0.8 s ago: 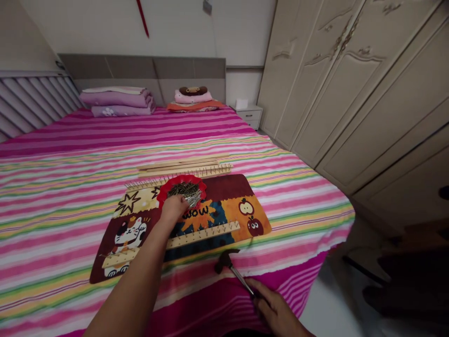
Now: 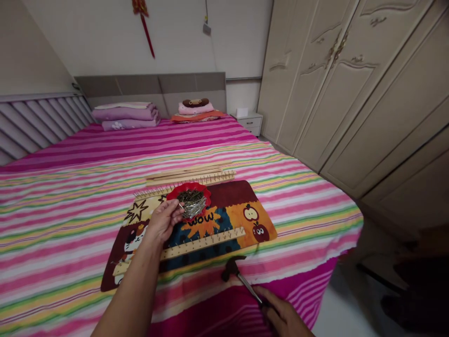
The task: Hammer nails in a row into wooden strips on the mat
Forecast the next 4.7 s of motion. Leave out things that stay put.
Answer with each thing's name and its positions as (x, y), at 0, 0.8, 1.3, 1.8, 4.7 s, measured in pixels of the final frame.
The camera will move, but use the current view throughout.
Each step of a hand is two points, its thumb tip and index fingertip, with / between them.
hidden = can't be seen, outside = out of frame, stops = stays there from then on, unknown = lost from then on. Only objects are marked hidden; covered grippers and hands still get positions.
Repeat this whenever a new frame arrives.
small steel nail: (180, 206) (192, 247) (197, 243) (198, 242) hidden
left hand: (181, 200)/(177, 202) (192, 249)/(189, 246) (195, 243)/(194, 241) (197, 243)/(196, 242) outside/(179, 335)

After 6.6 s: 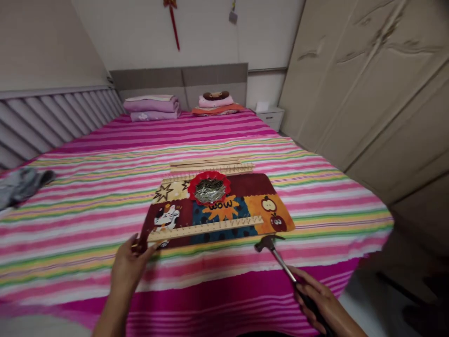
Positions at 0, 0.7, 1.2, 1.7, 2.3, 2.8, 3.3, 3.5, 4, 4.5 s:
claw hammer with black grip: (289, 273) (285, 271) (283, 268) (283, 269) (282, 266) (284, 268) (287, 274) (287, 274) (290, 278) (290, 278)
small steel nail: hidden hidden hidden hidden hidden (213, 188) (204, 199) (207, 222) (208, 223) (211, 222)
left hand: (156, 245)/(146, 238) (167, 239)/(162, 231) (160, 241)/(155, 234) (151, 240)/(145, 237) (217, 194)/(217, 195) (215, 187)/(212, 189) (203, 201)/(200, 199) (205, 226)/(202, 221) (209, 226)/(206, 224) (213, 222)/(210, 222)

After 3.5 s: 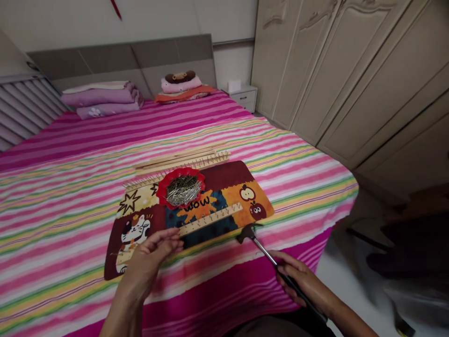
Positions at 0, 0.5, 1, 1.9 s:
small steel nail: (180, 231) (184, 230) (188, 228) (192, 225)
left hand: (176, 238)/(175, 231) (183, 235)/(182, 231) (188, 229)/(187, 227) (193, 227)/(193, 225)

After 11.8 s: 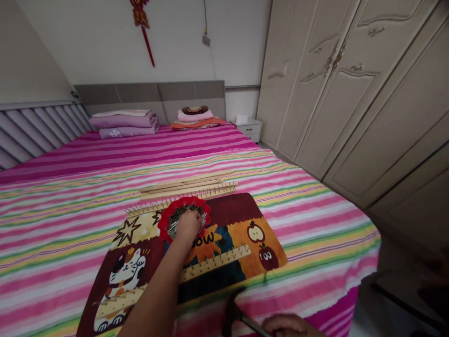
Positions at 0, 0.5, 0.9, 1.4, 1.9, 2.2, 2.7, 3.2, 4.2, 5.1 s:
claw hammer with black grip: hidden hidden hidden outside outside outside outside (249, 329) (241, 335) (254, 325)
small steel nail: hidden (190, 218) (171, 227) (157, 286) (176, 282) (181, 276) (180, 278) (186, 276) (184, 278) hidden
left hand: (199, 219)/(200, 220) (189, 220)/(191, 220) (176, 226)/(172, 228) (156, 291)/(157, 280) (177, 283)/(175, 280) (181, 278)/(181, 276) (181, 280)/(183, 276) (183, 283)/(188, 278) (183, 285)/(186, 277) (184, 232)/(185, 233)

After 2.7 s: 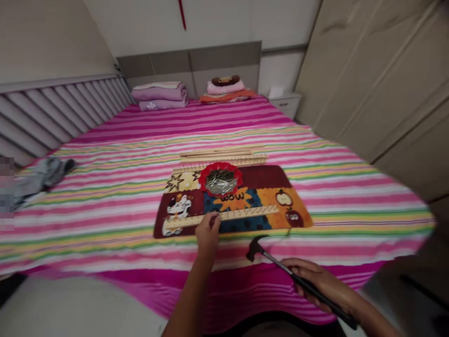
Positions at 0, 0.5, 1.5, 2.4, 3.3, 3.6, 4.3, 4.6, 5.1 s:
claw hammer with black grip: (289, 271) (273, 254) (267, 254) (274, 258) (277, 260) (277, 261) (244, 226) (239, 228) (276, 260)
left hand: (220, 216)/(220, 215) (221, 218)/(224, 217) (221, 220)/(223, 216) (220, 187)/(220, 188) (214, 215)/(212, 215) (214, 216)/(214, 217) (215, 218)/(217, 218) (214, 219)/(217, 218) (211, 216)/(212, 214)
right hand: (291, 267)/(282, 263) (286, 269)/(273, 253) (281, 270)/(267, 251) (286, 271)/(274, 258) (287, 271)/(276, 257) (288, 271)/(276, 257) (259, 243)/(246, 224) (256, 244)/(240, 225) (288, 272)/(276, 257)

